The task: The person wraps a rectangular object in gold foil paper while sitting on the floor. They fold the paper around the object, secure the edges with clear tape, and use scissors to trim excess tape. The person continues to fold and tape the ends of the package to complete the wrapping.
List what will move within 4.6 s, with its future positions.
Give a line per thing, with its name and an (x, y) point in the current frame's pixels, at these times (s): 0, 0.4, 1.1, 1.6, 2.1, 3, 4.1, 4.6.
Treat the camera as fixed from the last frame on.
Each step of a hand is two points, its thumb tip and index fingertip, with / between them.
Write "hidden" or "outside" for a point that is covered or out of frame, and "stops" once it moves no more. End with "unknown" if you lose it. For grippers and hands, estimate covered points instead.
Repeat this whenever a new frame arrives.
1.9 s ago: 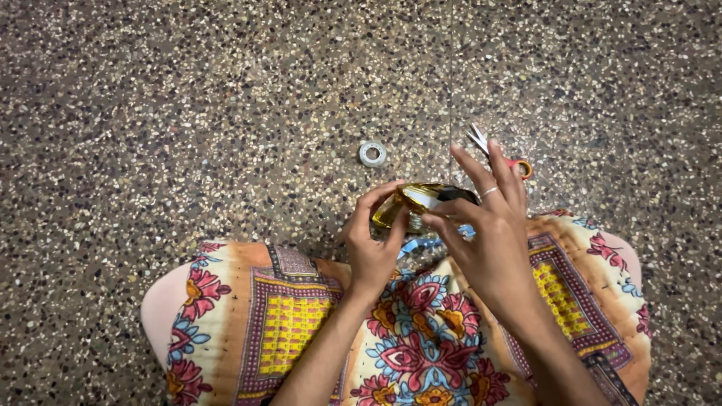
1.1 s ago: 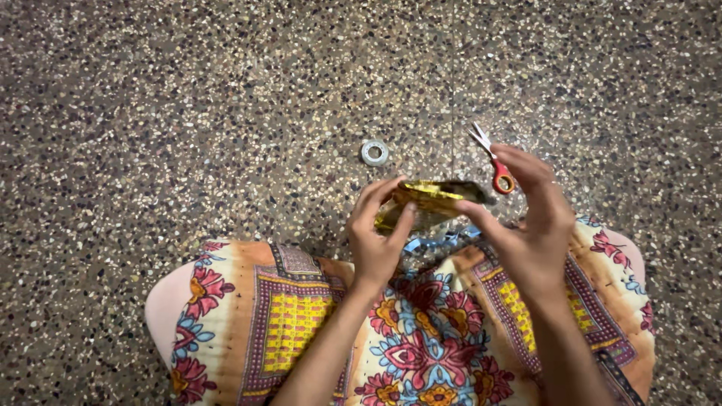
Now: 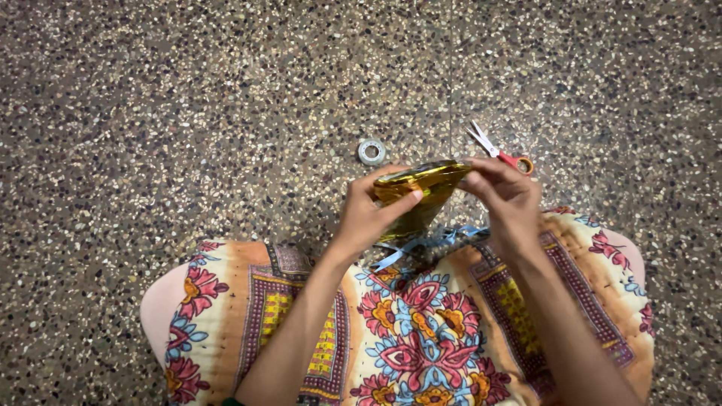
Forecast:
gold foil-wrapped package: (417, 198) (409, 200) (408, 204) (408, 205) (411, 205) (408, 206) (413, 206) (404, 208)
left hand: (419, 196)/(416, 174) (419, 173)/(417, 145) (428, 166)/(440, 154) (426, 163)/(444, 163) (426, 167)/(448, 148) (423, 169)/(443, 160) (444, 178)/(455, 103) (423, 196)/(410, 173)
right hand: (469, 180)/(470, 163) (446, 188)/(448, 172) (444, 185)/(452, 170) (445, 187)/(449, 176) (453, 178)/(452, 167) (439, 188)/(443, 182) (443, 181)/(440, 168) (441, 194)/(442, 185)

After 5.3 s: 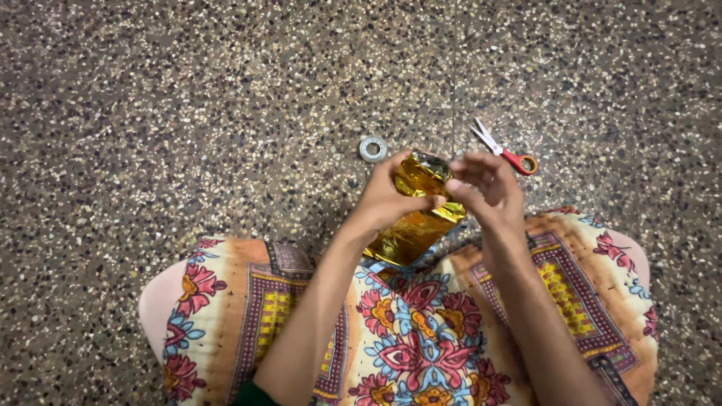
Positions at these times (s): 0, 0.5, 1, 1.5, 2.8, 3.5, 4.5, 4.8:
gold foil-wrapped package: (415, 213) (424, 223) (431, 228) (434, 226) (436, 213) (426, 215) (405, 220) (403, 222)
left hand: (439, 200)/(415, 154) (444, 212)/(437, 162) (450, 220)/(444, 168) (458, 220)/(456, 169) (429, 186)/(426, 186) (418, 189)/(414, 196) (410, 196)/(417, 158) (409, 197)/(419, 172)
right hand: (453, 187)/(468, 156) (430, 190)/(418, 160) (436, 191)/(425, 179) (455, 196)/(441, 191) (481, 218)/(496, 192) (463, 200)/(472, 204) (436, 202)/(435, 170) (430, 199)/(429, 189)

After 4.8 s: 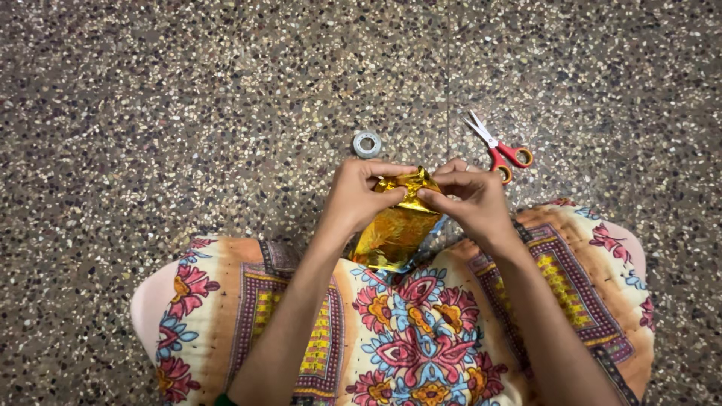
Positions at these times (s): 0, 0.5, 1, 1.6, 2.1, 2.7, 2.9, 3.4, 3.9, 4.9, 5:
gold foil-wrapped package: (398, 219) (396, 221) (400, 222) (403, 222) (401, 215) (405, 211) (405, 209) (410, 203) (418, 201) (422, 207) (421, 207)
left hand: (404, 193)/(413, 167) (401, 193)/(411, 174) (407, 196)/(416, 169) (407, 198)/(414, 166) (403, 193)/(397, 153) (408, 183)/(408, 165) (405, 193)/(404, 165) (397, 181)/(400, 156) (404, 181)/(400, 163) (416, 186)/(408, 170) (413, 187)/(404, 170)
right hand: (425, 195)/(424, 184) (424, 198)/(421, 185) (421, 195)/(422, 187) (418, 179)/(420, 177) (439, 202)/(454, 160) (426, 175)/(440, 156) (425, 181)/(438, 156) (416, 171)/(432, 145) (429, 165)/(451, 128) (430, 178)/(425, 156) (425, 177)/(417, 147)

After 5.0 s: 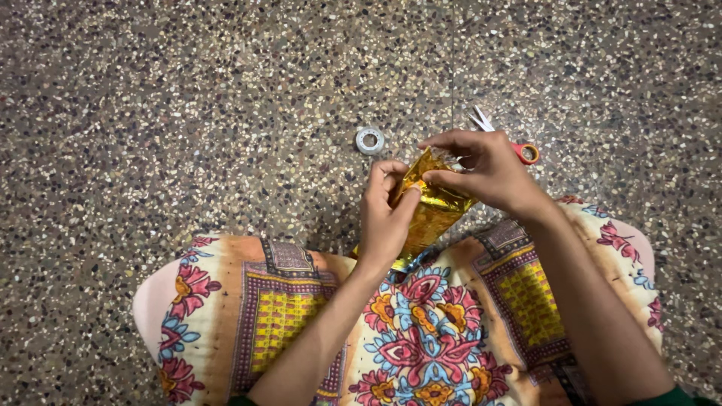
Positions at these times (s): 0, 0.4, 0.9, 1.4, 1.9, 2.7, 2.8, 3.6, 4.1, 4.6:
gold foil-wrapped package: (424, 208) (418, 204) (417, 204) (415, 211) (415, 212) (413, 224) (413, 227) (413, 228) (408, 217) (401, 210)
left hand: (416, 187)/(407, 170) (408, 189)/(393, 169) (402, 185)/(389, 166) (395, 189)/(375, 168) (398, 199)/(386, 187) (401, 207)/(390, 194) (402, 206)/(391, 194) (402, 210)/(406, 205) (378, 206)/(387, 210) (374, 206)/(358, 180)
right hand: (428, 178)/(420, 146) (428, 209)/(435, 197) (409, 208)/(410, 190) (435, 223)/(463, 201) (419, 203)/(450, 169) (409, 201)/(413, 130) (407, 199)/(388, 155) (431, 200)/(425, 202) (444, 215)/(438, 210) (397, 213)/(397, 194)

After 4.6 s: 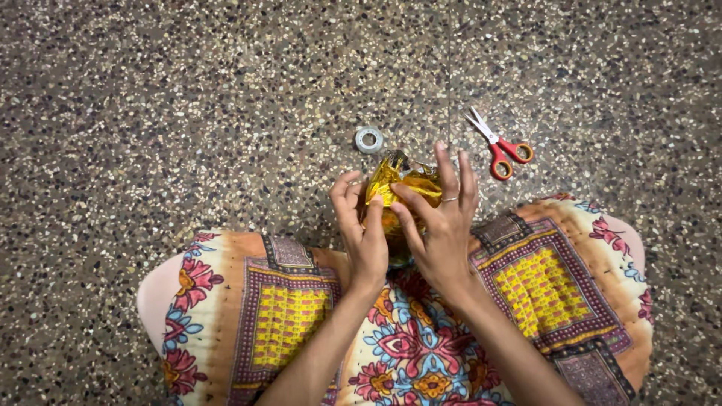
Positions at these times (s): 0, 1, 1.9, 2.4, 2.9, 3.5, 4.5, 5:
gold foil-wrapped package: (400, 204) (405, 207) (408, 203) (410, 203) (409, 204) (407, 214) (409, 221) (409, 229)
roll of clear tape: (369, 140) (369, 140) (369, 140) (369, 140) (369, 140) (369, 140) (376, 136) (396, 167)
left hand: (375, 200)/(360, 176) (384, 202)/(387, 197) (390, 197)/(378, 182) (384, 199)/(374, 178) (387, 195)/(378, 182) (381, 210)/(368, 197) (389, 227)/(369, 189) (390, 230)/(399, 179)
right hand: (397, 207)/(397, 188) (404, 206)/(404, 200) (404, 211)/(403, 199) (404, 210)/(394, 196) (405, 211)/(397, 195) (405, 230)/(412, 214) (374, 157)/(400, 97) (410, 192)/(401, 119)

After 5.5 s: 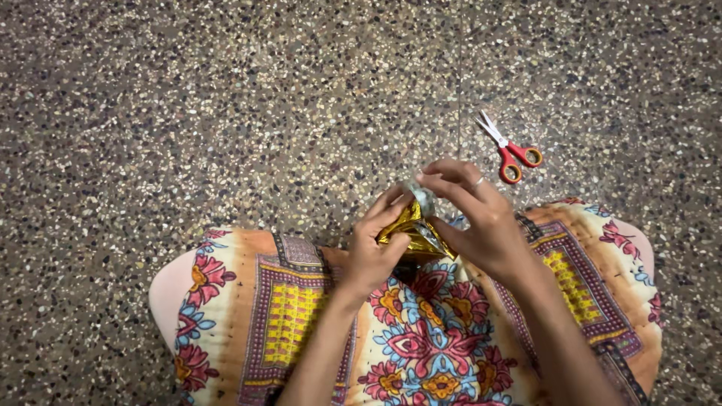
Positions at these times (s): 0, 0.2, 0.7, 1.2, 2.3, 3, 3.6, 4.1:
roll of clear tape: (417, 200) (423, 203) (429, 211) (425, 208) stops
left hand: (403, 234)/(411, 191) (407, 236)/(417, 195) (408, 239)/(423, 203) (405, 239)/(424, 206) (409, 235)/(428, 200) (409, 236)/(426, 200) (408, 236)/(425, 199) (408, 235)/(424, 194)
right hand: (429, 214)/(416, 179) (440, 225)/(425, 182) (449, 218)/(428, 199) (444, 218)/(440, 214) (441, 235)/(457, 201) (440, 236)/(442, 207) (436, 221)/(438, 202) (433, 215)/(445, 215)

